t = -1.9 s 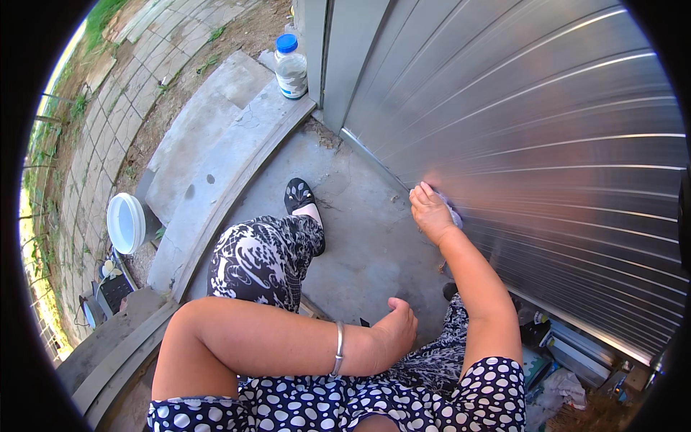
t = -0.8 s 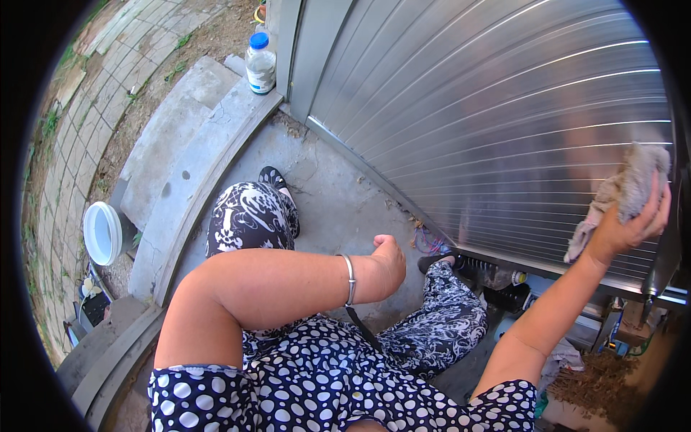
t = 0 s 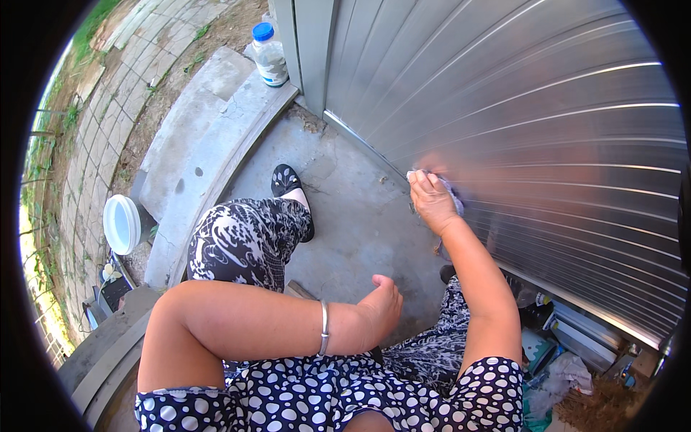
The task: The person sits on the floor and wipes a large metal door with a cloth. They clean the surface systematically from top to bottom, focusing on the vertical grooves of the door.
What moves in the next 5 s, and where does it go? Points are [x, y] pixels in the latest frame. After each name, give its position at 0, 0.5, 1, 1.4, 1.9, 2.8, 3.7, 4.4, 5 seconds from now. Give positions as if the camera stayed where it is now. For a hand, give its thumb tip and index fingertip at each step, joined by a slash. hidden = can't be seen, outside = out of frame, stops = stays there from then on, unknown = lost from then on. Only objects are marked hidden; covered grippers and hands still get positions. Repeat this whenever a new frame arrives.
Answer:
light gray cleaning cloth: [450, 198] [447, 201] [664, 255] [535, 209] [459, 211] [639, 265] [471, 225] [455, 224] [590, 247]
left hand: [376, 320]/[384, 302] [374, 320]/[384, 303] [380, 301]/[391, 286] [372, 303]/[383, 288] [372, 320]/[381, 303] [378, 300]/[388, 286] [372, 318]/[382, 301] [371, 312]/[384, 293] [373, 295]/[381, 282]

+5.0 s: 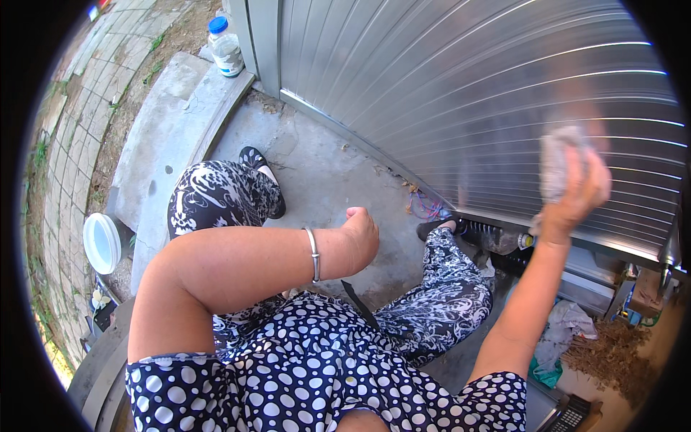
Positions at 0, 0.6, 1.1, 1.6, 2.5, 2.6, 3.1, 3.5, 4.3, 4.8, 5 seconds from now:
light gray cleaning cloth: [558, 164] [434, 180] [385, 187] [422, 187] [430, 177] [427, 181] [419, 182] [403, 188] [417, 184] [503, 177] [595, 182]
left hand: [353, 253]/[359, 240] [352, 270]/[359, 254] [353, 264]/[362, 246] [352, 264]/[361, 248] [423, 142]/[402, 151] [428, 156]/[405, 155] [432, 179]/[410, 165] [413, 181]/[398, 139] [422, 243]/[417, 211] [438, 194]/[430, 167] [436, 185]/[427, 161]
right hand: [564, 167]/[573, 149] [410, 183]/[406, 170] [393, 185]/[391, 177] [430, 196]/[429, 188] [443, 189]/[435, 161] [439, 189]/[431, 165] [424, 195]/[426, 173] [403, 184]/[396, 176] [426, 179]/[420, 175] [522, 179]/[511, 165] [615, 193]/[604, 164]

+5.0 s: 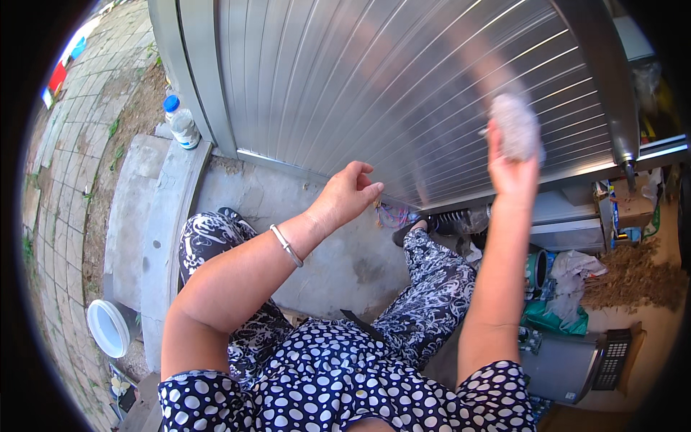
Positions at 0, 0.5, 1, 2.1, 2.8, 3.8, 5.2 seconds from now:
light gray cleaning cloth: [515, 126] [542, 119] [394, 190] [532, 144] [419, 187] [417, 198] [395, 208]
left hand: [378, 187]/[366, 171] [374, 179]/[363, 168] [370, 182]/[363, 168] [359, 147]/[347, 139] [369, 161]/[359, 151] [370, 165]/[361, 155] [367, 174]/[361, 163]
right hand: [536, 126]/[517, 109] [554, 120]/[544, 106] [398, 184]/[391, 181] [547, 149]/[535, 131] [425, 181]/[421, 178] [425, 193]/[419, 194] [399, 200]/[396, 202]

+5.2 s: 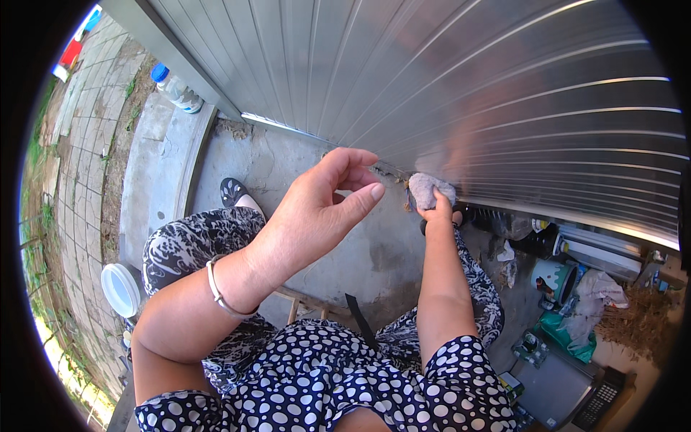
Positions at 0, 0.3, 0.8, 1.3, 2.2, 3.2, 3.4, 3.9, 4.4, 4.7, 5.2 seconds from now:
light gray cleaning cloth: [429, 190] [427, 190] [570, 200] [617, 207] [439, 197] [291, 141] [257, 132] [337, 156] [433, 195] [426, 193] [337, 155]
left hand: [377, 188]/[374, 163] [371, 182]/[367, 160] [384, 161]/[374, 140] [375, 160]/[364, 140] [388, 234]/[385, 208] [300, 276]/[314, 222] [289, 274]/[305, 221] [337, 286]/[349, 242] [388, 295]/[390, 263] [386, 291]/[390, 260] [341, 281]/[349, 242]
right hand: [435, 183]/[432, 183] [435, 184]/[430, 185] [585, 201]/[581, 192] [628, 207]/[621, 190] [442, 191]/[444, 193] [295, 131]/[297, 132] [265, 122]/[266, 125] [342, 146]/[342, 151] [443, 193]/[442, 194] [431, 186]/[427, 183] [341, 150]/[338, 149]

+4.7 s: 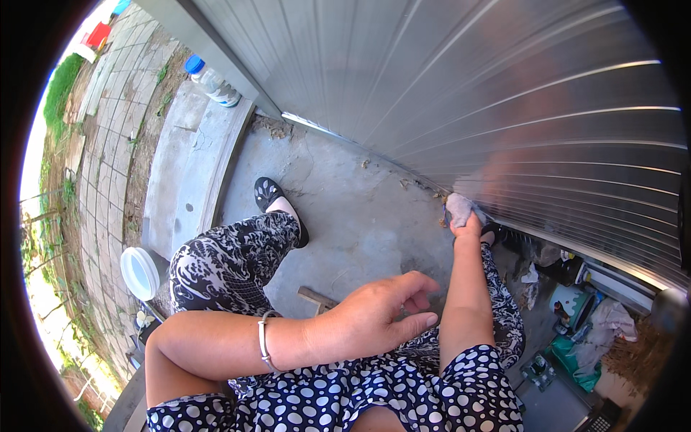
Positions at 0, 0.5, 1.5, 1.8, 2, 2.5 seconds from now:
light gray cleaning cloth: [461, 208] [378, 163] [421, 193] [459, 215] [481, 226] [436, 197]
left hand: [430, 320]/[435, 289] [394, 314]/[404, 274] [407, 322]/[413, 283] [426, 321]/[429, 287] [432, 317]/[432, 284] [420, 320]/[424, 284]
right hand: [467, 202]/[463, 198] [383, 158]/[379, 158] [430, 187]/[428, 187] [469, 212]/[466, 208] [484, 218]/[479, 213] [442, 192]/[441, 189]

